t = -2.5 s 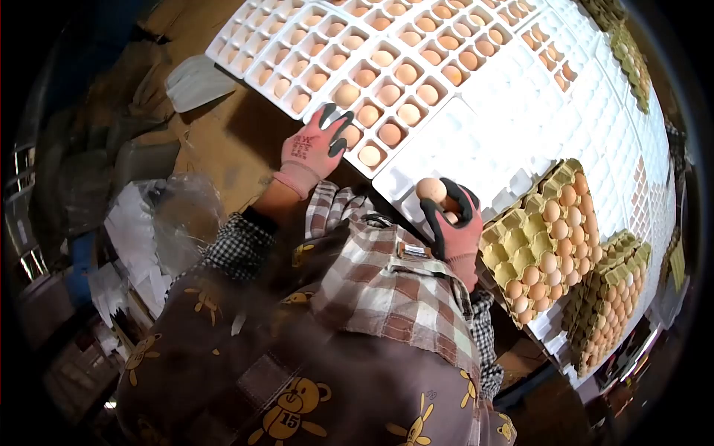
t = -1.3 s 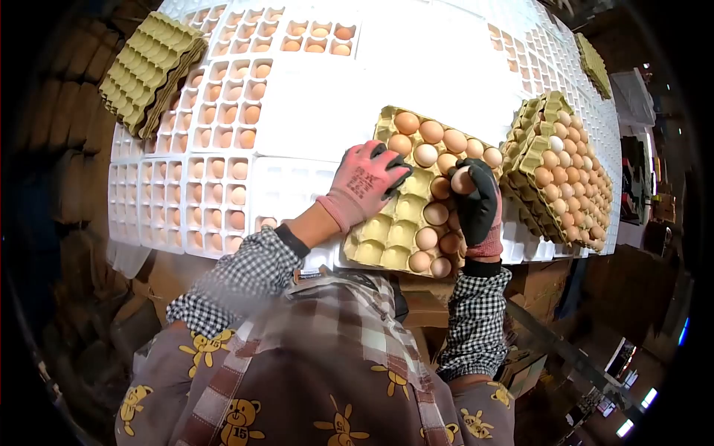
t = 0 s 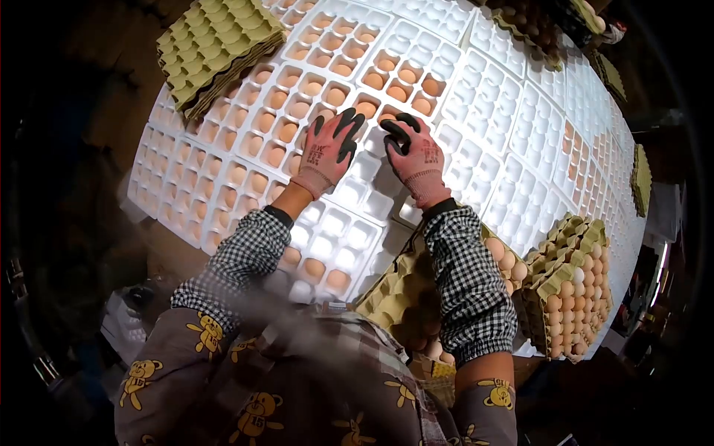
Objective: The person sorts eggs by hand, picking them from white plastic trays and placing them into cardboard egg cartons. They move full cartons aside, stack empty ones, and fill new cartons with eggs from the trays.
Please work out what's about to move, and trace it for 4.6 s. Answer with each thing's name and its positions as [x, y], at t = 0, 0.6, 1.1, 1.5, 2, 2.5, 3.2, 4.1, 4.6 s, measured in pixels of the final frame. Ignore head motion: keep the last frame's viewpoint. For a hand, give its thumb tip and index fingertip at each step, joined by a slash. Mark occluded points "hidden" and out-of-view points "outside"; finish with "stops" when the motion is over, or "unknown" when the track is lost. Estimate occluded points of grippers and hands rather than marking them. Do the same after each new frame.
handful of brown eggs: [390, 116] [401, 132] hidden hidden hidden hidden hidden hidden hidden
handful of brown eggs: [346, 117] [360, 131] hidden hidden hidden hidden hidden hidden hidden
handful of pale and brown eggs: hidden [439, 359] [467, 374] [466, 380] [477, 356] [457, 386] [309, 271] hidden hidden
handful of brown eggs: hidden [419, 345] [426, 348] [423, 345] [445, 342] [432, 352] [282, 245] hidden hidden
handful of pale and brown eggs: hidden hidden hidden hidden hidden hidden [446, 337] [488, 353] [511, 345]
handful of brown eggs: hidden hidden hidden hidden hidden hidden [453, 290] [476, 279] [504, 238]
left hand: [351, 152]/[355, 122] [359, 163]/[371, 149] [412, 343]/[433, 331] [402, 348]/[424, 336] [434, 344]/[451, 323] [419, 355]/[433, 327] [298, 256]/[306, 235] [461, 303]/[478, 289] [492, 262]/[504, 246]
right hand: [383, 144]/[389, 122] [350, 337]/[359, 308] [463, 371]/[473, 353] [458, 370]/[464, 357] [461, 354]/[479, 337] [477, 386]/[469, 354] [314, 270]/[321, 246] [483, 337]/[494, 319] [509, 333]/[508, 315]

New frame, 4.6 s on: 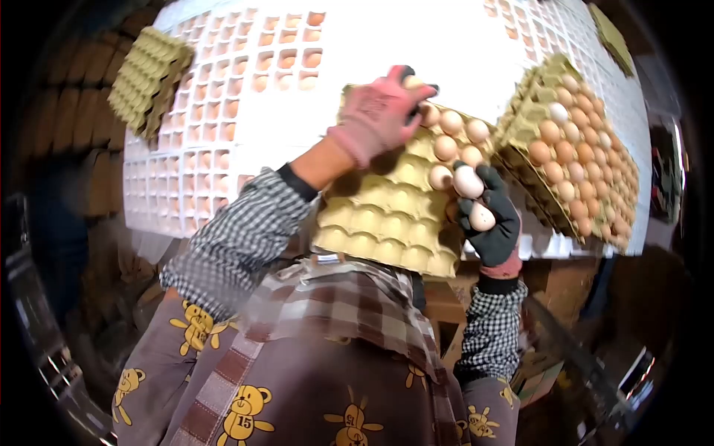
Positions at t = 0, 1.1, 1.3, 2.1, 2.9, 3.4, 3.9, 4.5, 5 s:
yellow-green cardboard egg tray: [402, 187] [402, 187] [402, 187] [402, 187] [402, 187] [402, 187] [402, 187] [267, 99] [137, 68]
handful of pale and brown eggs: [472, 195] [259, 117] [263, 127] hidden hidden hidden hidden hidden hidden
handful of brown eggs: [413, 89] [244, 120] [273, 102] hidden hidden hidden hidden hidden hidden
handful of brown eggs: hidden hidden [417, 179] [504, 221] [483, 187] [389, 2] [385, 15] stops
handful of brown eggs: hidden hidden [416, 118] [449, 132] [469, 86] [354, 8] [347, 17] stops
left hand: [417, 122]/[421, 98] [252, 136]/[248, 114] [276, 124]/[277, 102] [443, 144]/[450, 118] [464, 102]/[461, 74] [360, 7]/outside [320, 74]/[323, 62] [264, 197]/[287, 172] [156, 104]/[149, 83]
right hand: [482, 197]/[471, 174] [269, 147]/[269, 122] [275, 156]/[276, 121] [491, 205]/[501, 187] [474, 201]/[484, 171] [384, 15]/[394, 1] [447, 99]/[460, 78] [380, 110]/[356, 81] [287, 164]/[294, 152]

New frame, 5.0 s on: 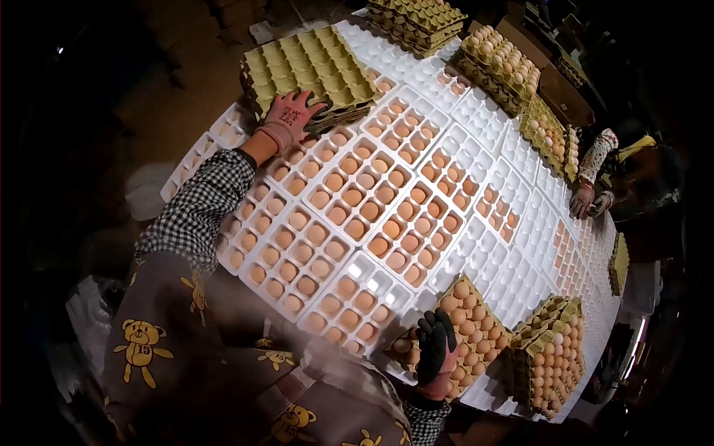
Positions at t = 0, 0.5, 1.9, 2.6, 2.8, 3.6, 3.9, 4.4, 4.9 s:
yellow-green cardboard egg tray: [310, 69] [297, 87] stops
yellow-green cardboard egg tray: [452, 338] [447, 336] [397, 207] stops
handful of brown eggs: hidden hidden [446, 264] [462, 226] [469, 217] [488, 160] [491, 163] hidden hidden
handful of brown eggs: hidden hidden [412, 228] [427, 201] [463, 168] [458, 143] [458, 143] [458, 143] hidden
handful of brown eggs: hidden hidden hidden hidden hidden [459, 200] [458, 209] [478, 185] [467, 148]
handful of brown eggs: hidden hidden hidden hidden hidden hidden [455, 175] [423, 150] [416, 124]
left hand: [307, 132]/[319, 104] [395, 262]/[398, 253] [424, 241]/[424, 226] [419, 224]/[430, 204] [465, 179]/[468, 156] [455, 160]/[462, 153] [455, 178]/[459, 167] [428, 165]/[432, 148] [417, 134]/[416, 119]
right hand: [440, 327]/[436, 314] [477, 362]/[478, 362] [440, 268]/[444, 259] [441, 246]/[451, 222] [458, 227]/[464, 211] [480, 163]/[490, 150] [456, 213]/[458, 198] [481, 183]/[472, 175] [463, 159]/[465, 146]

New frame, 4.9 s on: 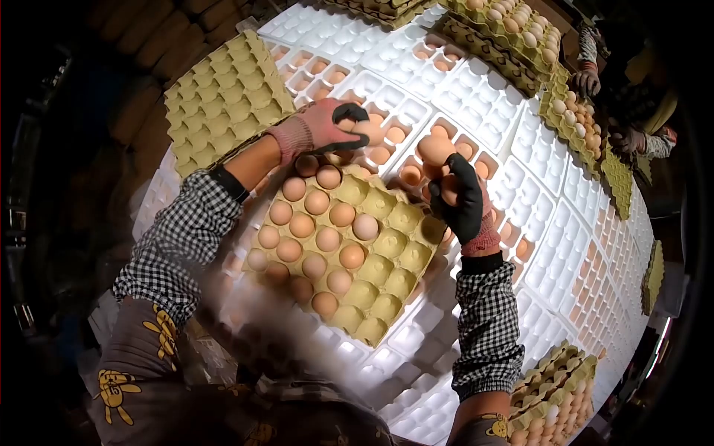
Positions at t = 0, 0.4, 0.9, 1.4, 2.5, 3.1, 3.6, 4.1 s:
handful of brown eggs: [440, 162] [493, 176] [534, 227] [525, 231] hidden hidden hidden hidden
handful of brown eggs: [361, 130] [379, 90] [332, 73] [356, 87] hidden hidden hidden hidden
handful of brown eggs: hidden hidden hidden hidden [359, 290] [490, 227] [535, 201] hidden
handful of brown eggs: hidden hidden hidden hidden [308, 248] [323, 231] [501, 179] [534, 130]
left hand: [360, 146]/[364, 121] [389, 100]/[395, 81] [361, 85]/[356, 70] [368, 93]/[371, 75] [305, 260]/[307, 229] [316, 257]/[329, 228] [494, 200]/[507, 173] [543, 141]/[543, 125]
right hand: [432, 180]/[435, 159] [488, 183]/[501, 176] [533, 230]/[548, 213] [523, 231]/[535, 216] [356, 295]/[359, 270] [490, 221]/[492, 210] [530, 204]/[541, 190] unknown

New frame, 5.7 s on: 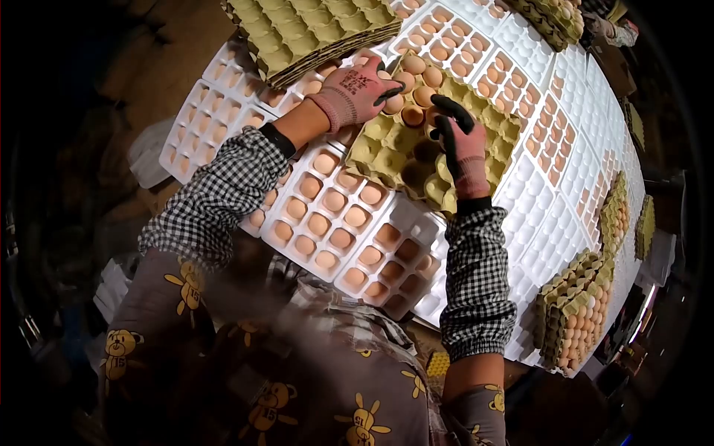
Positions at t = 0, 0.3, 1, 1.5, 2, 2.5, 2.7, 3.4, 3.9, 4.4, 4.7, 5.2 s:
yellow-green cardboard egg tray: [433, 134] [433, 134] [433, 134] [433, 134] [440, 141] [396, 231] [394, 231] [394, 231] [397, 229] [407, 242] stops
handful of brown eggs: [437, 118] [448, 122] [495, 279] [490, 267] [486, 262] stops
handful of pale and brown eggs: [382, 78] [366, 113] [434, 243] [402, 215] hidden hidden hidden hidden hidden hidden hidden hidden
handful of brown eggs: hidden hidden [457, 138] [457, 138] [457, 138] [413, 246] [437, 257] [412, 210] [513, 253] [517, 236] [523, 235] [522, 232]
handful of brown eggs: hidden hidden [412, 82] [412, 82] [412, 82] [412, 82] [369, 173] [352, 172] [361, 151] [504, 215] [513, 190] [519, 210]
left hand: [379, 108]/[395, 82] [365, 100]/[375, 99] [446, 250]/[454, 227] [408, 236]/[416, 222] [380, 125]/[364, 105] [343, 224]/[351, 194] [368, 210]/[378, 187] [344, 199]/[360, 172] [356, 173]/[372, 141] [504, 235]/[513, 221] [518, 200]/[521, 179] [499, 226]/[509, 212]
right hand: [432, 122]/[434, 110] [447, 121]/[443, 109] [497, 277]/[504, 269] [491, 268]/[510, 256] [489, 196]/[505, 180] [415, 273]/[436, 248] [439, 257]/[436, 244] [412, 225]/[422, 202] [498, 252]/[517, 246] [510, 235]/[531, 223] [513, 239]/[533, 228] [515, 238]/[529, 228]

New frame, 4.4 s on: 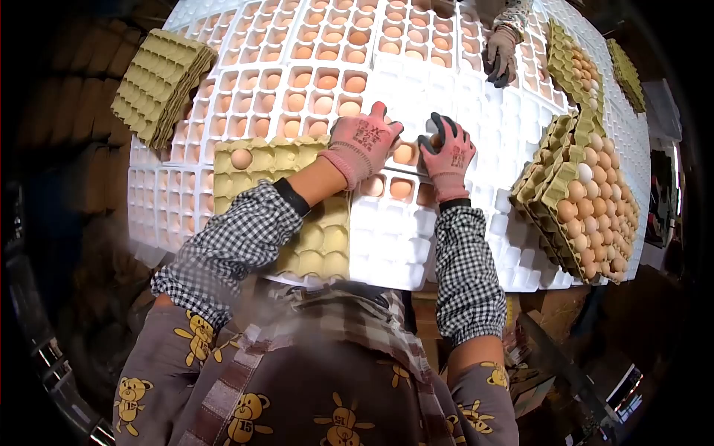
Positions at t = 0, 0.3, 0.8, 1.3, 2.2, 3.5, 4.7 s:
handful of brown eggs: [431, 143] [436, 138] [435, 135] [434, 137] [434, 133] hidden [442, 132]
handful of brown eggs: [377, 128] [382, 99] [389, 112] [387, 103] [387, 101] [385, 107] [392, 99]
left hand: [385, 149]/[391, 128] [388, 104]/[384, 82] [373, 142]/[374, 122] [372, 127]/[388, 104] [374, 135]/[383, 110] [376, 126]/[379, 121] [369, 105]/[373, 88]
right hand: [421, 146]/[438, 120] [425, 148]/[441, 123] [429, 147]/[439, 126] [427, 146]/[440, 126] [435, 146]/[443, 124] [402, 135]/[406, 115] [394, 118]/[411, 92]

